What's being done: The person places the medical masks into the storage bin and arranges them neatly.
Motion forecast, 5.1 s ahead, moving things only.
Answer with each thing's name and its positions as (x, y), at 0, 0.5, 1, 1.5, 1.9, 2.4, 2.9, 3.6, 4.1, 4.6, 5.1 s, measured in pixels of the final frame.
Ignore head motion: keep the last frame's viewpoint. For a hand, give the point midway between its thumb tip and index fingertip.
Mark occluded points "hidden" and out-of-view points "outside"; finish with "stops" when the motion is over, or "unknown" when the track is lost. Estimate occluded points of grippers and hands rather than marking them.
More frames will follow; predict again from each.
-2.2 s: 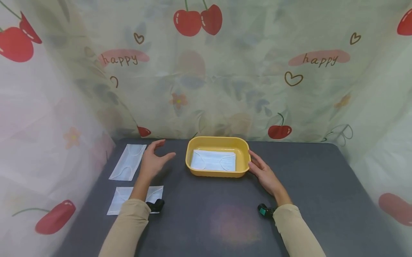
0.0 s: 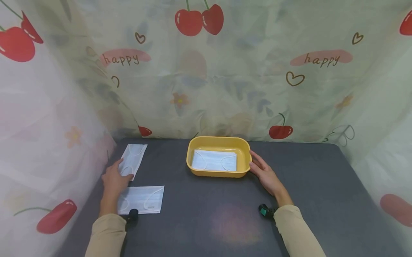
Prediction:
light blue medical mask: (131, 161) (130, 162) (132, 162) (133, 160) (130, 160) (129, 159) (132, 153) (140, 141) (149, 135) (160, 132) (172, 130)
left hand: (130, 165) (125, 168) (126, 170) (123, 167) (123, 165) (123, 163) (123, 157) (128, 145) (135, 138) (145, 135) (157, 132)

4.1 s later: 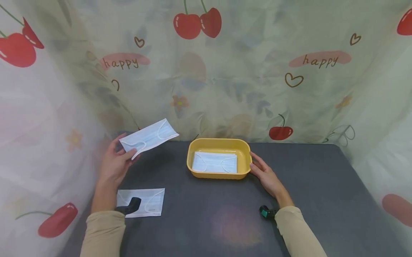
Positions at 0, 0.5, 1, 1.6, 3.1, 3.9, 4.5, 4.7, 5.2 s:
light blue medical mask: (149, 138) (159, 134) (172, 132) (192, 136) (215, 151) (216, 157) (215, 160) stops
left hand: (135, 141) (145, 137) (157, 135) (173, 135) (200, 143) (201, 145) (197, 144) (194, 143) (184, 144)

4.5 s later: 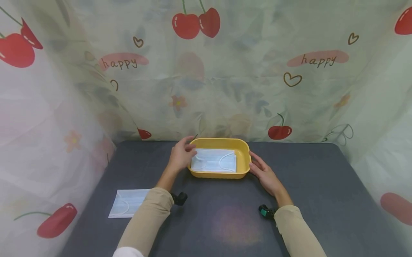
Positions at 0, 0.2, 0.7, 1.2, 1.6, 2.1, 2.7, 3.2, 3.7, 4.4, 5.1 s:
light blue medical mask: (128, 203) (128, 203) (128, 203) (128, 203) (128, 203) (128, 203) (128, 203) (128, 203) (135, 206) (136, 203) (142, 194)
left hand: (196, 143) (193, 143) (183, 144) (171, 149) (158, 154) (144, 162) (132, 173) (126, 182) (124, 188) (127, 190) (131, 186)

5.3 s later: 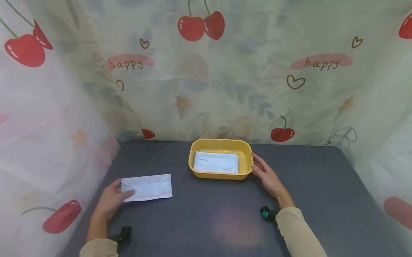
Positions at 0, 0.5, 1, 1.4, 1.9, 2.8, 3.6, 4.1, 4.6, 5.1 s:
light blue medical mask: (147, 188) (148, 176) (153, 171) (157, 170) (166, 162) (182, 145) (197, 142) (209, 144) (215, 150) (218, 157)
left hand: (133, 182) (136, 171) (139, 163) (145, 161) (153, 154) (167, 141) (182, 135) (195, 136) (205, 141) (207, 146)

